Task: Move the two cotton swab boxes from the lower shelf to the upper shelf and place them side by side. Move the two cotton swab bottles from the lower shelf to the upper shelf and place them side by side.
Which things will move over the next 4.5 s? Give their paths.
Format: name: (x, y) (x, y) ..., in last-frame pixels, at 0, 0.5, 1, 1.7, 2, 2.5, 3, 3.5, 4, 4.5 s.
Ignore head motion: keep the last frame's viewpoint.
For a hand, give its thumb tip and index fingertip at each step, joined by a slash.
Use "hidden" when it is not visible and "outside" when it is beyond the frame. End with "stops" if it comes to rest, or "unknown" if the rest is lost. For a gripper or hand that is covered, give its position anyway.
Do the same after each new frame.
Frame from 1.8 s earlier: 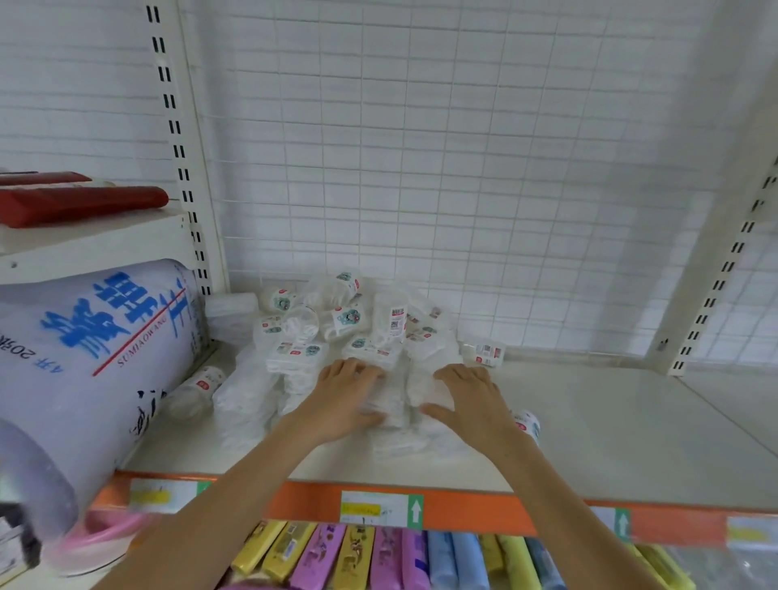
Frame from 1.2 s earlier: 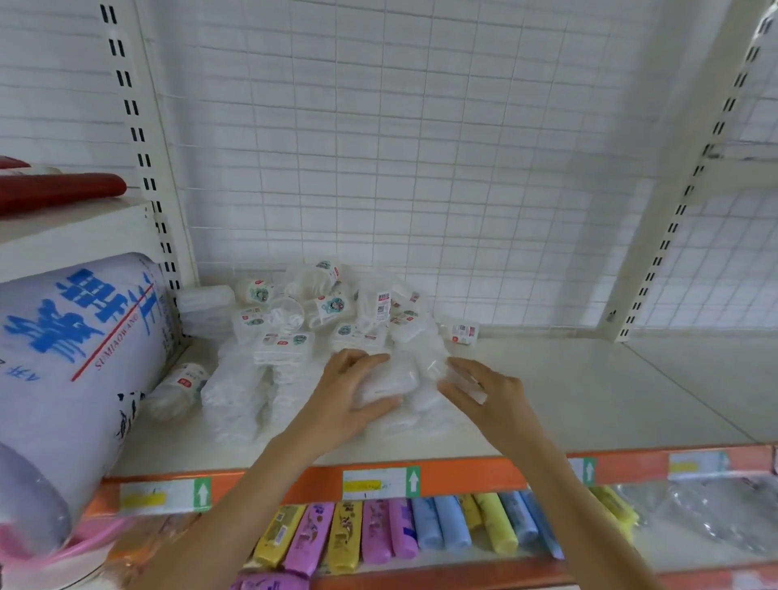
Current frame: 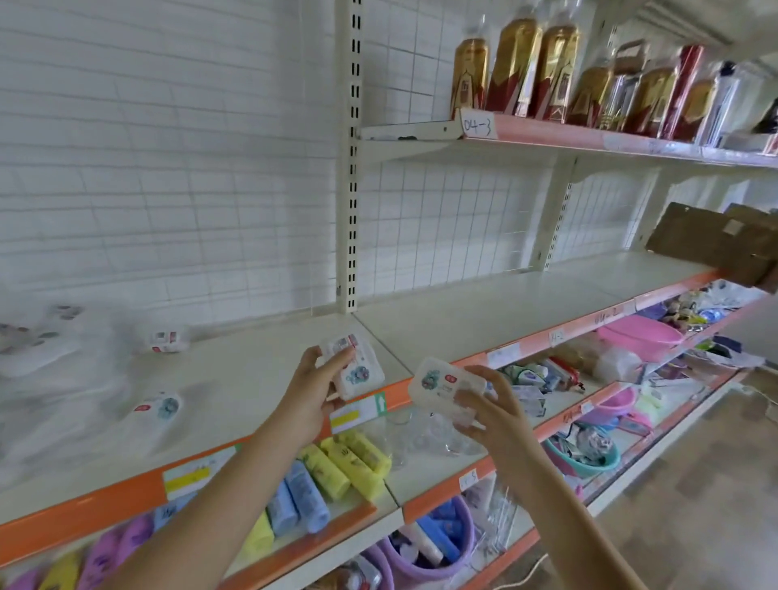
clear cotton swab box: (354, 366) (412, 314) (386, 306) (373, 303) stops
clear cotton swab box: (446, 388) (466, 320) (436, 305) (400, 299) (396, 299) (401, 295) stops
left hand: (353, 349)/(341, 346) (435, 323)/(414, 310) (398, 310)/(382, 289) (375, 311)/(379, 299) (375, 309)/(381, 297) (387, 321)/(384, 297) (461, 348)/(455, 344) outside outside outside
right hand: (455, 397)/(459, 375) (470, 331)/(469, 310) (442, 317)/(443, 298) (414, 300)/(407, 291) (411, 298)/(402, 289) (419, 302)/(413, 290) (504, 342)/(496, 338) (573, 541)/(541, 535) outside outside

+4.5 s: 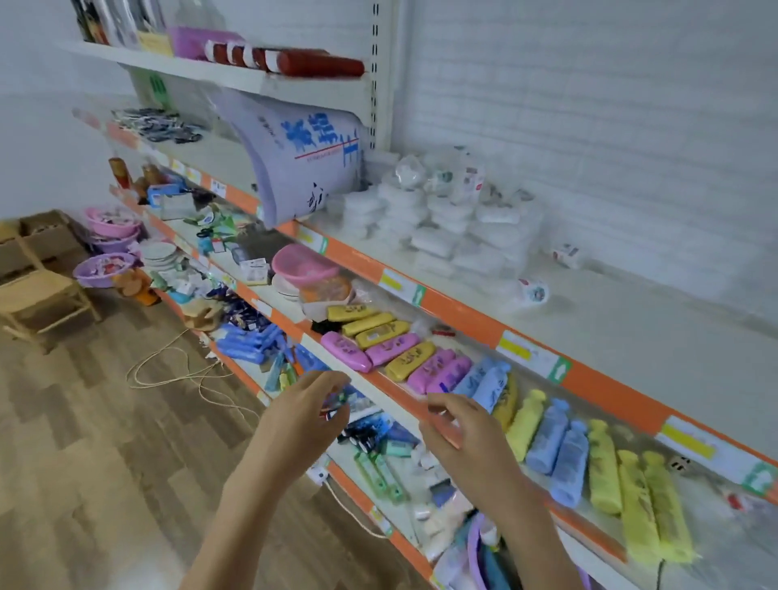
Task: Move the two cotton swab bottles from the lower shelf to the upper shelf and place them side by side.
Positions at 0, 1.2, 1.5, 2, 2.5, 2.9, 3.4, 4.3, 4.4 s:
clear cotton swab bottle: hidden (468, 162) (474, 151) (464, 152) (444, 169) (506, 199) outside outside outside
clear cotton swab bottle: hidden (506, 166) (518, 151) (493, 136) (486, 171) (544, 211) outside hidden outside
left hand: (349, 400)/(353, 376) (473, 174)/(473, 138) (475, 153)/(476, 145) (471, 171)/(475, 151) (449, 155)/(463, 167) (525, 178)/(532, 190) outside outside outside
right hand: (418, 420)/(412, 401) (499, 184)/(519, 160) (527, 156)/(523, 160) (489, 136)/(489, 154) (506, 166)/(494, 168) (562, 198)/(572, 216) outside unknown

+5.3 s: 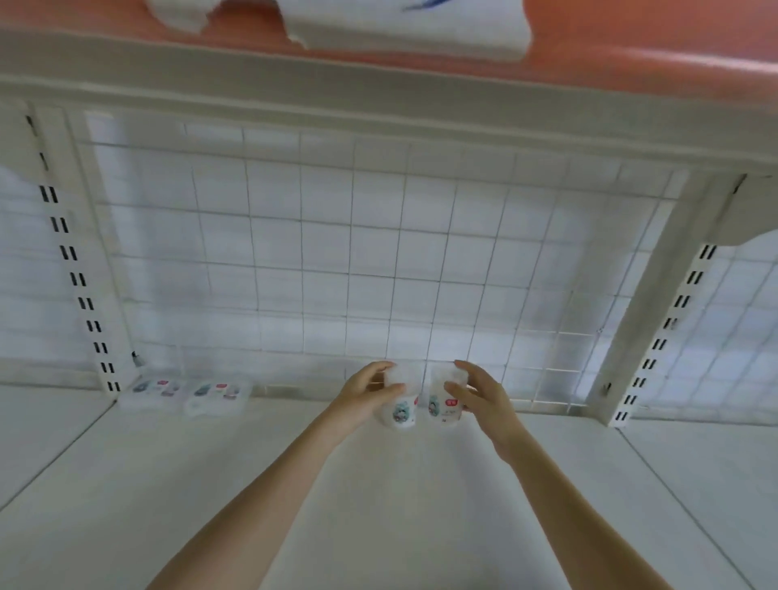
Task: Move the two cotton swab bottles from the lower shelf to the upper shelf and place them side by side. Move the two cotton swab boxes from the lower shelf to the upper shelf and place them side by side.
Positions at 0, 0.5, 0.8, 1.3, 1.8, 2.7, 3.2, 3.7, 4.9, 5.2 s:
left hand: (408, 387)/(400, 368) (404, 389)/(398, 366) (403, 387)/(394, 361) (417, 384)/(418, 371) (392, 400)/(385, 382) outside unknown
right hand: (447, 385)/(450, 365) (449, 394)/(451, 370) (446, 391)/(452, 367) (447, 391)/(458, 364) (456, 420)/(467, 391) outside unknown

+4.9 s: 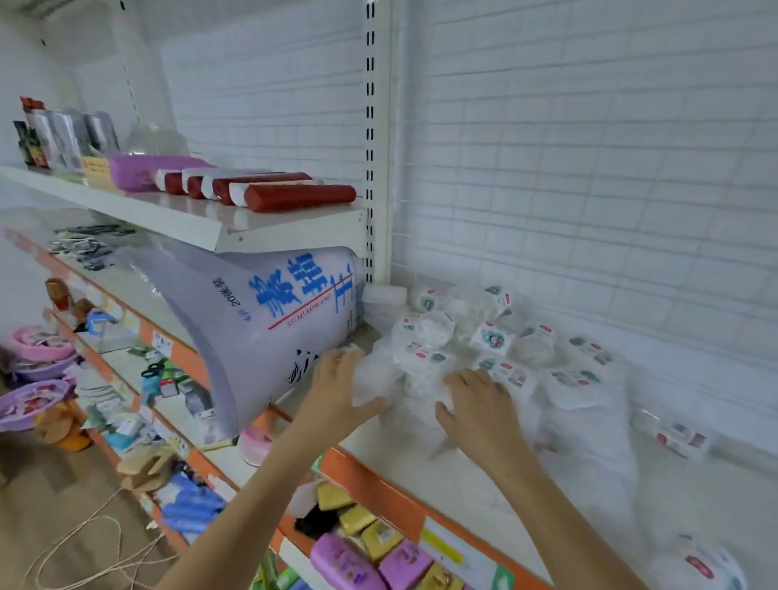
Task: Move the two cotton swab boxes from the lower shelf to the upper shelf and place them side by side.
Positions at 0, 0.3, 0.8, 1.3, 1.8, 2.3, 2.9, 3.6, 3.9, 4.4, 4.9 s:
clear cotton swab box: (374, 380) (372, 378) (369, 372) (367, 376) (352, 385) (380, 391) (469, 448) hidden hidden hidden outside
clear cotton swab box: hidden (434, 396) (430, 388) (420, 397) (428, 404) (438, 413) (582, 557) hidden hidden hidden hidden
left hand: (384, 397)/(365, 351) (381, 396)/(381, 362) (357, 349)/(361, 352) (368, 381)/(365, 350) (343, 410)/(360, 359) (367, 411)/(386, 360) (448, 478)/(483, 418) unknown
right hand: (436, 416)/(451, 396) (433, 421)/(448, 395) (441, 357)/(443, 361) (410, 379)/(435, 376) (411, 423)/(427, 378) (419, 434)/(428, 382) (533, 573)/(590, 509) unknown

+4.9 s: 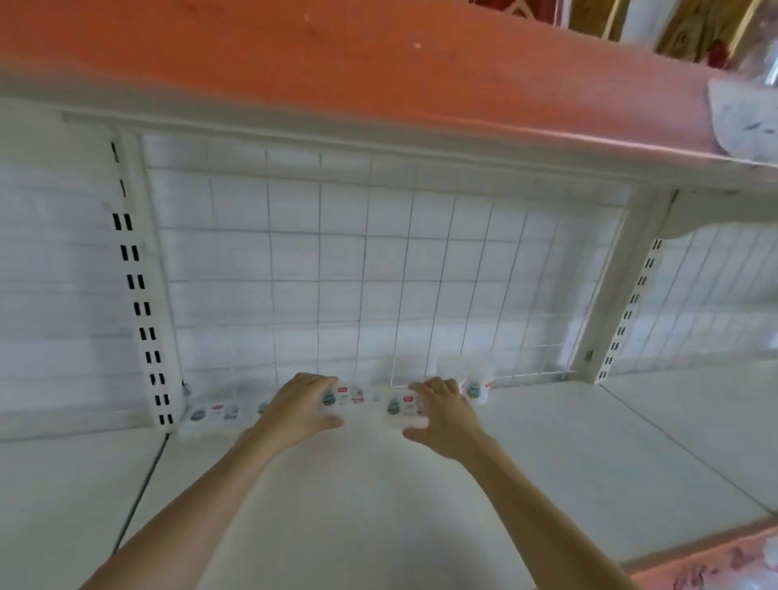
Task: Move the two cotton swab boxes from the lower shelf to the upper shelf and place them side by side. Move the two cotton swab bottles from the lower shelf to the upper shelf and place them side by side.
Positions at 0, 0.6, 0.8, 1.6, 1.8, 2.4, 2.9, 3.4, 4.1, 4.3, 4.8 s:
clear cotton swab box: (407, 406) (384, 395) stops
left hand: (347, 415)/(337, 370) (330, 421)/(325, 403) (321, 432)/(325, 404) (337, 435)/(341, 408) (330, 500)/(328, 467) unknown
right hand: (402, 425)/(409, 378) (375, 418)/(375, 394) (384, 412)/(377, 396) (405, 433)/(402, 411) (435, 495)/(428, 473) unknown

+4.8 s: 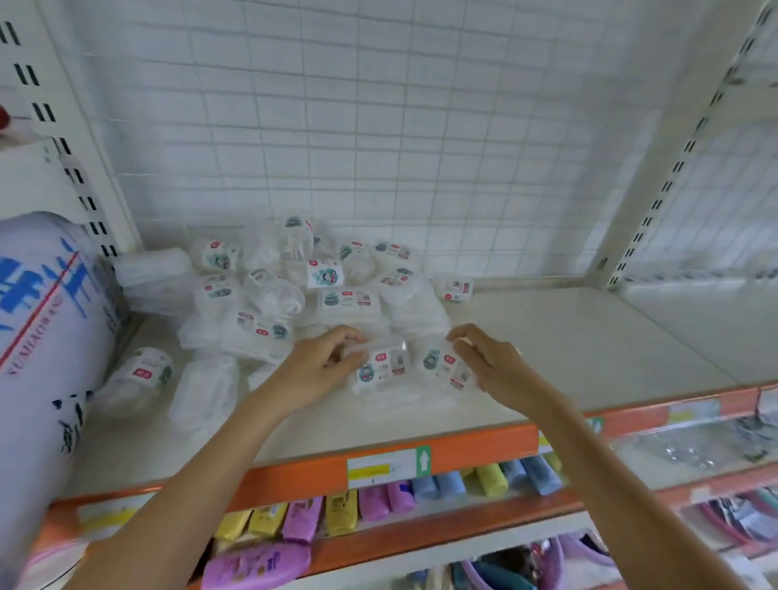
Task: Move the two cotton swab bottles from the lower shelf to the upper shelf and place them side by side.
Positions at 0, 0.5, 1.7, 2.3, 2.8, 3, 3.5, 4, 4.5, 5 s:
clear cotton swab box: (379, 366) (382, 370) (735, 551) outside (734, 314) (684, 303) (675, 295) (666, 295) (657, 296) (696, 289)
clear cotton swab box: (444, 366) (436, 352) outside outside outside outside (697, 292) (694, 292) (695, 292) (724, 286)
left hand: (366, 355)/(370, 343) (386, 399)/(374, 349) (721, 573)/(738, 505) outside (741, 327)/(719, 290) (692, 316)/(668, 288) (685, 313)/(655, 287) (684, 304)/(639, 293) (659, 308)/(643, 289) (700, 301)/(686, 282)
right hand: (456, 340)/(447, 344) (433, 391)/(437, 329) outside outside outside outside (706, 307)/(693, 280) (705, 302)/(692, 287) (705, 304)/(694, 289) (741, 295)/(728, 281)

